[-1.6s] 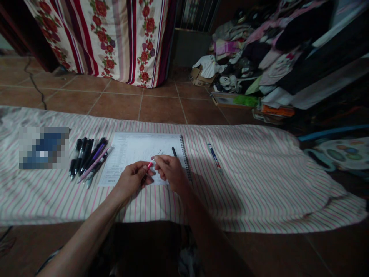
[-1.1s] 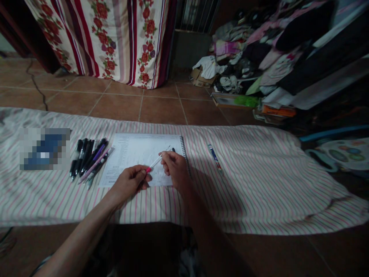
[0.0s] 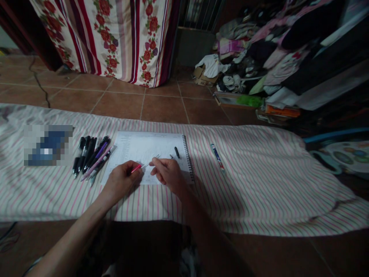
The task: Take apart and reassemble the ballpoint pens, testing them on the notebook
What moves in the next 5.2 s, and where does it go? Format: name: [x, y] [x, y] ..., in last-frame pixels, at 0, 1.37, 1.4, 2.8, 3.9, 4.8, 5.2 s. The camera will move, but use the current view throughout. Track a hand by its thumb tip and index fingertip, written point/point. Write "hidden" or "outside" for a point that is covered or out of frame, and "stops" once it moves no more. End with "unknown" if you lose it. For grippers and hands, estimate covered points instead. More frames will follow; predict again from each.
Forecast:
pink pen barrel: [135, 169] [140, 168] [140, 168] [139, 160] [137, 163] [136, 159] [132, 155]
thin white ink refill: [149, 162] [152, 163] [152, 163] hidden [163, 167] stops
left hand: [143, 169]/[140, 173] [141, 168]/[140, 171] [142, 169]/[140, 171] [139, 162]/[143, 158] [138, 163]/[144, 161] [136, 168]/[144, 162] [149, 168]/[154, 167]
right hand: [153, 159]/[150, 167] [184, 146]/[179, 147] [184, 146]/[179, 147] [155, 170]/[153, 168] [163, 158]/[160, 157] [187, 149]/[183, 147] [182, 151]/[179, 151]

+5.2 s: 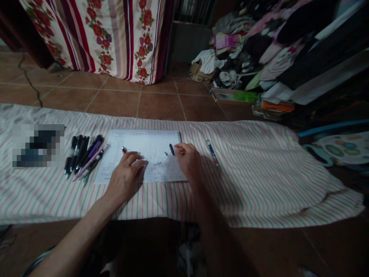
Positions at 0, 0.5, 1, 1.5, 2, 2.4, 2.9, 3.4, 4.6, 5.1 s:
pink pen barrel: [125, 153] [122, 155] [120, 156] [119, 159] stops
black pen grip section: [172, 149] [172, 148] [171, 148] [171, 148] [173, 144] [174, 142] [173, 143] [172, 144] [168, 145] [169, 144]
left hand: [143, 166]/[149, 164] [135, 162]/[138, 160] [128, 160]/[131, 158] [147, 167]/[149, 165] [150, 167]/[152, 167] [151, 167]/[153, 169] stops
right hand: [177, 148]/[174, 148] [173, 150]/[172, 149] [172, 149]/[172, 148] [173, 150]/[173, 149] [173, 146]/[173, 146] [174, 143]/[172, 143] [173, 144]/[171, 146] [171, 144]/[169, 148] [167, 146]/[167, 144] [169, 145]/[168, 143]

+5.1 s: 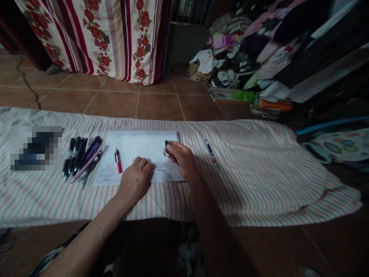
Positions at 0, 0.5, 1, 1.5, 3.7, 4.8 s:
pink pen barrel: [118, 162] [118, 162] [118, 162] [118, 162] [118, 162] [126, 162]
thin white ink refill: [160, 170] [160, 170] [160, 170] [160, 170] hidden [149, 160]
left hand: [150, 170]/[153, 171] [152, 169]/[154, 169] [137, 166]/[141, 165] [134, 171]/[138, 170] unknown
right hand: [167, 145]/[166, 144] [168, 145]/[167, 144] [167, 146]/[167, 143] [168, 146]/[170, 144] [153, 166]/[157, 165] [155, 164]/[156, 166]

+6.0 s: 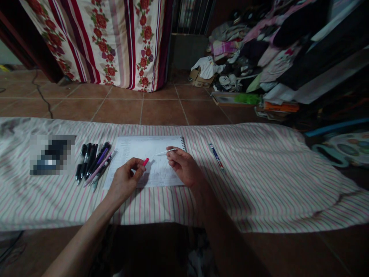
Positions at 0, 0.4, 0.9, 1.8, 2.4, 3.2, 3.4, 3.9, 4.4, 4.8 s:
pink pen barrel: [144, 163] [148, 165] [152, 169] stops
thin white ink refill: [167, 152] [169, 155] [168, 156] [163, 157] [164, 156] [164, 156] [163, 156] stops
left hand: [145, 167]/[145, 167] [148, 168]/[148, 168] [151, 172]/[153, 171] [152, 171]/[154, 170] stops
right hand: [169, 153]/[168, 150] [178, 147]/[176, 146] [176, 147]/[174, 149] [163, 156]/[157, 156] [164, 155]/[159, 156] [164, 156]/[159, 157] stops

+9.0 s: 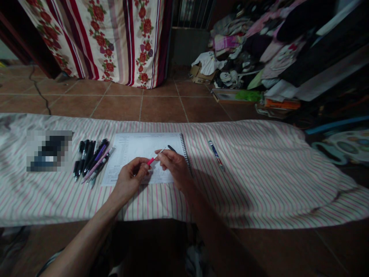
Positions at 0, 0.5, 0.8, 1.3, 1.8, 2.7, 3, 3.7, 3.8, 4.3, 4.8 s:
black pen grip section: [172, 149] [172, 149] [172, 149] [172, 149] [171, 149] [171, 141] [170, 142] [166, 145] [166, 145] [177, 138] [179, 138]
right hand: [159, 155]/[154, 157] [159, 154]/[154, 159] [168, 149]/[165, 150] [174, 154]/[171, 153] [175, 152]/[174, 149] [175, 144]/[173, 141] [173, 146]/[172, 142] [169, 148]/[165, 143] [169, 148]/[165, 144] [179, 140]/[176, 138] [179, 140]/[178, 140]

